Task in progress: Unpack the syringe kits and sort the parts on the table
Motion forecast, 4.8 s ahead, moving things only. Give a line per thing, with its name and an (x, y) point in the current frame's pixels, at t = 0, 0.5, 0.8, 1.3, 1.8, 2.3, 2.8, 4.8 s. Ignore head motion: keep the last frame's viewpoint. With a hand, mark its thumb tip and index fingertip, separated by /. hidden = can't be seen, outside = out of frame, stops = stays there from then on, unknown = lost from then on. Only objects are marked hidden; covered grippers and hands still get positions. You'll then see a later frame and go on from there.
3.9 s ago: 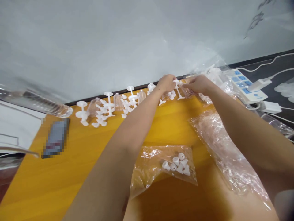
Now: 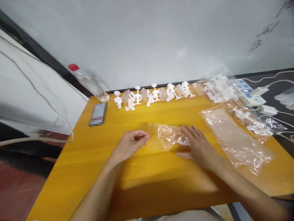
clear plastic kit bag: (170, 136) (168, 140) (168, 138) (170, 131) (171, 129) (179, 129) (185, 129) hidden
bunch of small white nozzles: (184, 141) (182, 141) (180, 140) (179, 129) (163, 131) (162, 130) (164, 133) (172, 132)
left hand: (151, 137)/(148, 139) (157, 148)/(158, 152) (159, 145)/(161, 144) (155, 140)/(155, 134) (151, 130)/(153, 130) (156, 138)/(157, 129) (161, 141)/(159, 128) (174, 132)/(174, 126)
right hand: (179, 152)/(181, 127) (177, 150)/(180, 125) (177, 149)/(180, 123) (187, 129)/(188, 130) (188, 127)/(188, 125) (198, 128)/(201, 128) (202, 130)/(208, 128) unknown

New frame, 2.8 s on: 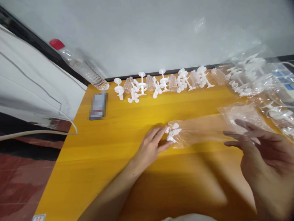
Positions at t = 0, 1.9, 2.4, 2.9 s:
clear plastic kit bag: (202, 130) hidden hidden (264, 141)
bunch of small white nozzles: (173, 132) (183, 130) (182, 133) (182, 136)
left hand: (170, 143)/(169, 127) (186, 132)/(186, 124) (188, 135)/(185, 124) (189, 139)/(189, 125)

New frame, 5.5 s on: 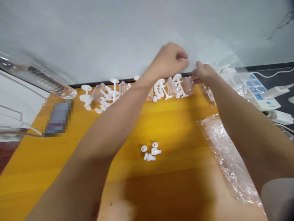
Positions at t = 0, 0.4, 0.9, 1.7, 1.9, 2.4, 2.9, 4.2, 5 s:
bunch of small white nozzles: (151, 152) (151, 152) (152, 151) (150, 152) (152, 150) (158, 150) (155, 151) (142, 154) (151, 137)
right hand: (202, 62)/(194, 77) (198, 66)/(199, 78) (157, 156)/(149, 150) (155, 161)/(155, 162) (158, 164)/(158, 158) (166, 164)/(158, 160) (159, 168)/(154, 163) (149, 157)/(151, 153) (168, 124)/(168, 124)

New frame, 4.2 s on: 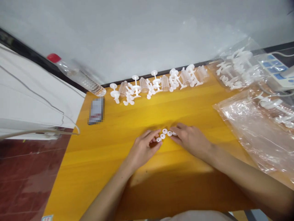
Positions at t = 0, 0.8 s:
bunch of small white nozzles: (165, 134) (172, 119)
left hand: (160, 142)/(162, 132) (171, 119)/(173, 121)
right hand: (173, 135)/(172, 133) (188, 105)/(187, 105)

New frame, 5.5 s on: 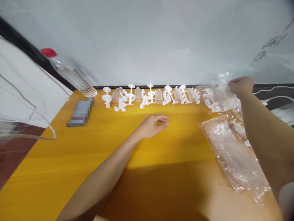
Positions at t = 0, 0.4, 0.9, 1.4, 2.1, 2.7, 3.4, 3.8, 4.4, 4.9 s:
clear plastic kit bag: hidden (216, 86) (156, 140) (161, 139) (160, 143) (170, 129) (182, 136) stops
clear syringe barrel: hidden (216, 92) (160, 144) (168, 140) (167, 145) (127, 142) (119, 174) (127, 175) (125, 162) (146, 150)
white syringe plunger: hidden hidden (148, 139) (155, 138) (151, 144) (101, 154) (80, 201) (98, 195) (99, 173) (124, 156)
small white nozzle: hidden hidden hidden hidden hidden hidden (82, 158) (117, 126) stops
white syringe tip nozzle: hidden hidden hidden hidden hidden (142, 134) hidden hidden (146, 153) (164, 145)
left hand: (168, 125)/(168, 122) (158, 112)/(162, 107) (145, 145)/(148, 128) (133, 141)/(136, 140) (147, 149)/(149, 149) (92, 162)/(92, 162) (81, 159)/(81, 155) (117, 129)/(114, 123) (113, 179)/(114, 160) (136, 161)/(135, 148)

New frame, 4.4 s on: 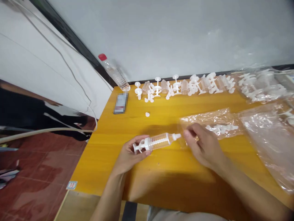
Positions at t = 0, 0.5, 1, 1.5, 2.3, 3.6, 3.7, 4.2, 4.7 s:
clear syringe barrel: (159, 141) (179, 132) (179, 136) (177, 134) (176, 140) (133, 125) (118, 114) (120, 112) (121, 111)
white syringe plunger: (142, 146) (160, 135) (160, 138) (159, 136) (160, 139) (117, 132) (106, 129) (111, 123) (112, 121)
white syringe tip nozzle: (176, 136) (197, 129) (196, 135) (196, 133) (196, 140) (160, 112) (152, 110) (151, 113) (149, 115)
left hand: (152, 151)/(150, 139) (171, 139)/(167, 130) (170, 147)/(167, 134) (170, 143)/(165, 132) (166, 136)/(167, 136) (123, 121)/(126, 124) (109, 117)/(111, 121) (107, 116)/(111, 118) (111, 116)/(114, 117)
right hand: (178, 136)/(183, 137) (196, 122)/(208, 138) (195, 126)/(204, 141) (195, 122)/(201, 138) (189, 138)/(194, 142) (150, 114)/(158, 118) (147, 114)/(151, 115) (142, 117)/(145, 115) (136, 114)/(142, 110)

